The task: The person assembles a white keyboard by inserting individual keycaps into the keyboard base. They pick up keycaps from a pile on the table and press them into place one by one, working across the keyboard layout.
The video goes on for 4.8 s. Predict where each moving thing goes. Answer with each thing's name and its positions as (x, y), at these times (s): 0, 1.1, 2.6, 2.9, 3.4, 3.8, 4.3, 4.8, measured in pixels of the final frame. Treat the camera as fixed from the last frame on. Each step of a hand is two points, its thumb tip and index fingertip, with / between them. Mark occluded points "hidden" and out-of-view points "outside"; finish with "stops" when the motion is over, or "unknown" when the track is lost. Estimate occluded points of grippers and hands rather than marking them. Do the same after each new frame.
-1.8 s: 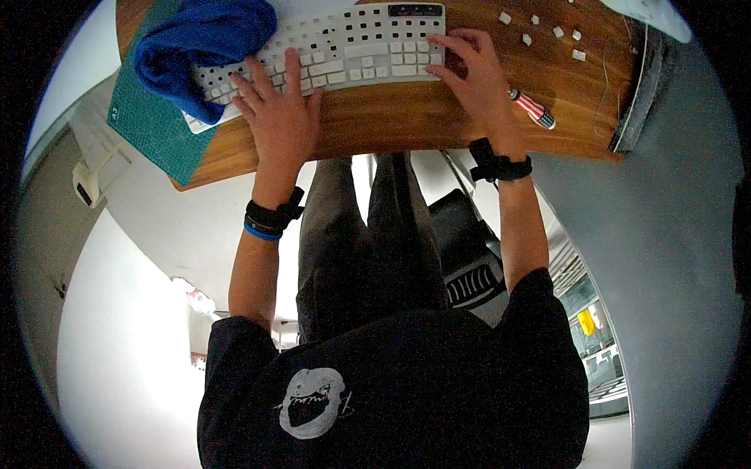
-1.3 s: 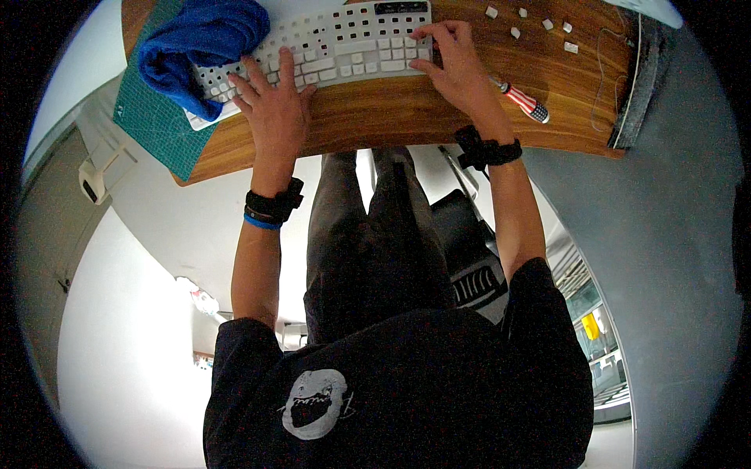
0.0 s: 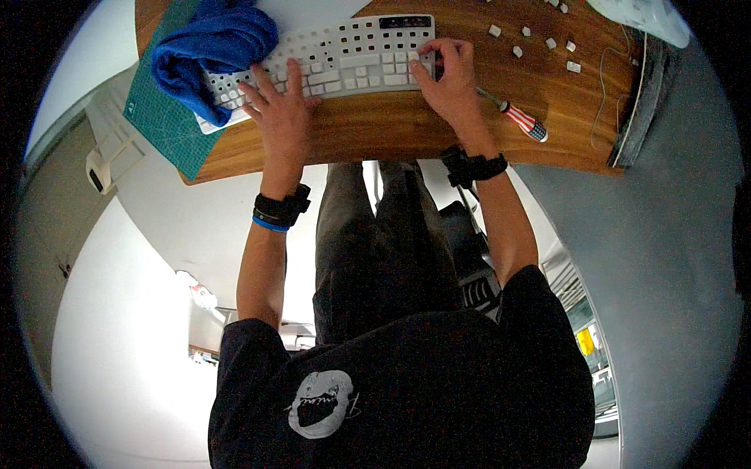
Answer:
white keyboard: (319, 63) (319, 60) (306, 80) (302, 81) (302, 81) (302, 81) (307, 78) (311, 85)
blue cloth: (211, 53) (211, 53) (212, 47) (210, 50) (214, 44) (185, 23) (175, 28) (175, 28)
small white keycap: hidden hidden hidden hidden (425, 4) (433, 18) (433, 23) (430, 29)
left hand: (317, 96)/(296, 59) (314, 96)/(294, 58) (172, 84)/(161, 82) (200, 85)/(177, 75) (204, 66)/(186, 49) (153, 47)/(142, 50) (222, 77)/(208, 67) (226, 97)/(211, 81)
right hand: (415, 66)/(427, 49) (503, 63)/(521, 55) (430, 56)/(446, 33) (427, 12)/outside (432, 12)/outside (436, 22)/(437, 11) (434, 27)/(441, 17) (429, 31)/(436, 23)

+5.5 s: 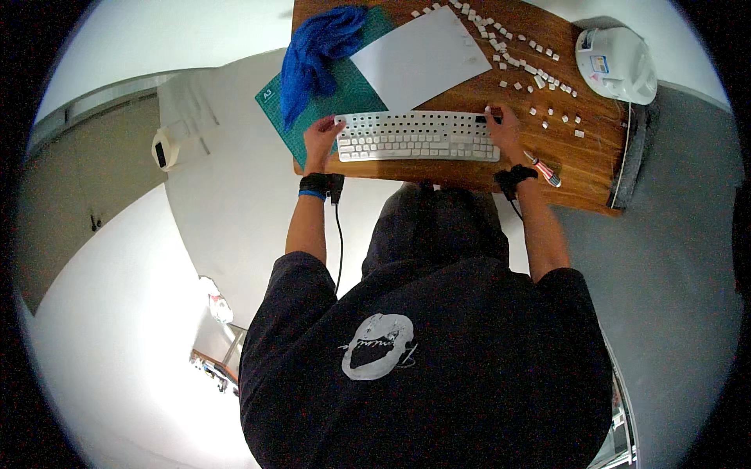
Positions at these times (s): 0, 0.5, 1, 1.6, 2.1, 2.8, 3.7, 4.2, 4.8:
white keyboard: (417, 136) (411, 134) (405, 140) (398, 140) (393, 139) (405, 141) (401, 139) stops
small white keycap: (487, 110) (487, 105) (435, 113) (377, 116) (339, 128) (336, 128) (355, 130) (350, 138) (341, 143)
left hand: (343, 124)/(334, 117) (340, 137)/(332, 112) (336, 152)/(328, 131) (337, 147)/(336, 124) (337, 141)/(342, 120) (337, 132)/(342, 127) (345, 150)/(343, 125) (350, 155)/(345, 127) (342, 151)/(342, 133)
right hand: (485, 110)/(491, 104) (484, 109)/(488, 102) (434, 129)/(434, 104) (378, 133)/(377, 105) (349, 137)/(342, 123) (348, 138)/(342, 129) (363, 137)/(354, 121) (361, 146)/(353, 132) (352, 151)/(351, 138)

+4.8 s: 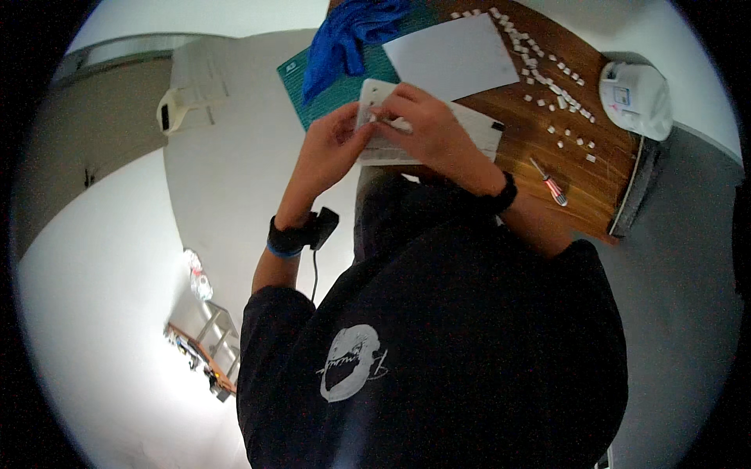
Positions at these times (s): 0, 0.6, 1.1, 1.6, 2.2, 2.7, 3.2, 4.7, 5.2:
white keyboard: (432, 128) (422, 136) (424, 130) (425, 131) (428, 129) (422, 130) (421, 129) (414, 133) (414, 132)
wide white keycap: hidden hidden hidden (486, 28) (480, 49) (462, 67) (360, 119) (359, 116) (366, 112)
left hand: (373, 125)/(375, 108) (348, 129)/(349, 125) (347, 119)/(350, 118) (347, 121)/(348, 117) (349, 116)/(348, 105) (345, 116)/(347, 106) (338, 111)/(350, 110) (355, 128)/(355, 112) (353, 129)/(352, 112)
right hand: (383, 127)/(384, 114) (475, 79)/(475, 69) (457, 35)/(454, 19) (486, 38)/(486, 27) (486, 61)/(483, 41) (463, 82)/(465, 62) (371, 129)/(373, 119) (368, 122)/(356, 108) (371, 123)/(361, 102)

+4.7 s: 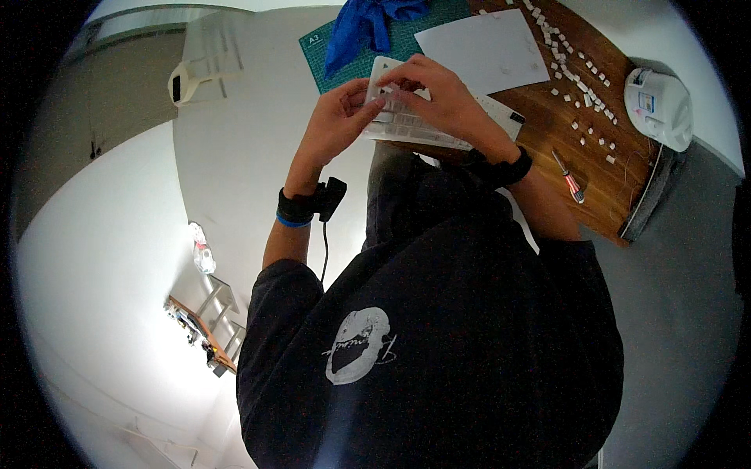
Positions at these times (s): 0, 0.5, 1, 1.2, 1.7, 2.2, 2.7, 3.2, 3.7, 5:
small white keycap: (483, 12) (483, 12) (483, 12) (483, 12) (483, 12) (483, 12) (483, 12) (483, 14) (454, 35) (387, 93)
left hand: (383, 102)/(382, 86) (380, 103)/(379, 86) (377, 104)/(376, 86) (377, 104)/(376, 86) (375, 103)/(373, 90) (373, 99)/(371, 96) (362, 97)/(360, 93) (366, 95)/(364, 87) (366, 93)/(362, 82) (368, 102)/(365, 87)
right hand: (396, 98)/(385, 82) (400, 98)/(391, 76) (393, 104)/(383, 90) (394, 103)/(384, 86) (385, 107)/(388, 93) (383, 104)/(384, 97) (498, 73)/(498, 59) (485, 23)/(481, 14) (448, 53)/(442, 35) (391, 99)/(386, 86)

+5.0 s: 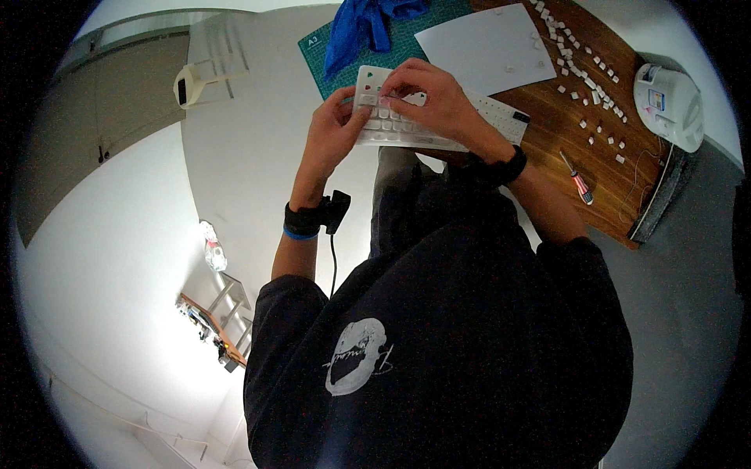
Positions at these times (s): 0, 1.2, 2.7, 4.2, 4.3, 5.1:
white keyboard: (444, 114) (442, 116) (441, 116) (431, 116) stops
small white keycap: (384, 101) (366, 100) (368, 88) (357, 100) stops
right hand: (390, 104)/(385, 91) (375, 99)/(373, 84) (378, 91)/(385, 77) (383, 101)/(374, 86) (382, 102)/(374, 86) (375, 101)/(380, 89)

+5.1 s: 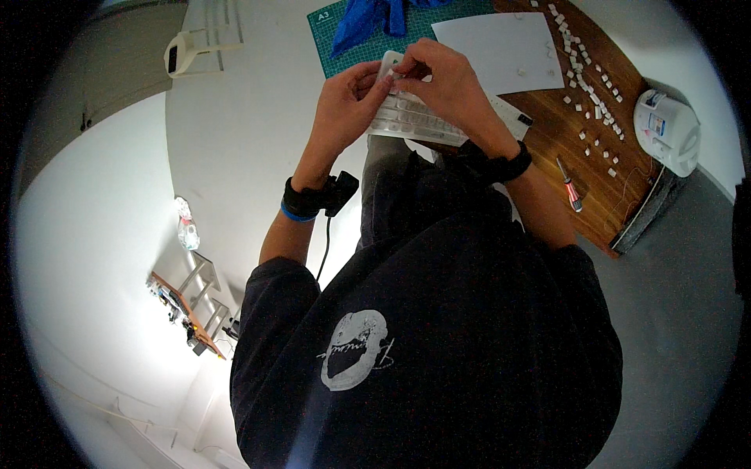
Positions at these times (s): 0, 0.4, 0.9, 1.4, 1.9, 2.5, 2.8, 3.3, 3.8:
small white keycap: hidden hidden (497, 58) (505, 47) (540, 42) (547, 64) (563, 69) (575, 85) (573, 73)
left hand: (390, 81)/(386, 67) (393, 77)/(390, 69) (376, 84)/(374, 76) (373, 82)/(368, 70) (369, 79)/(365, 75) (374, 80)/(377, 73) stops
right hand: (396, 83)/(404, 71) (398, 82)/(403, 74) (494, 61)/(495, 51) (504, 57)/(505, 43) (531, 51)/(539, 27) (525, 71)/(553, 50) (531, 68)/(575, 72) (533, 85)/(581, 94) (550, 82)/(590, 63)

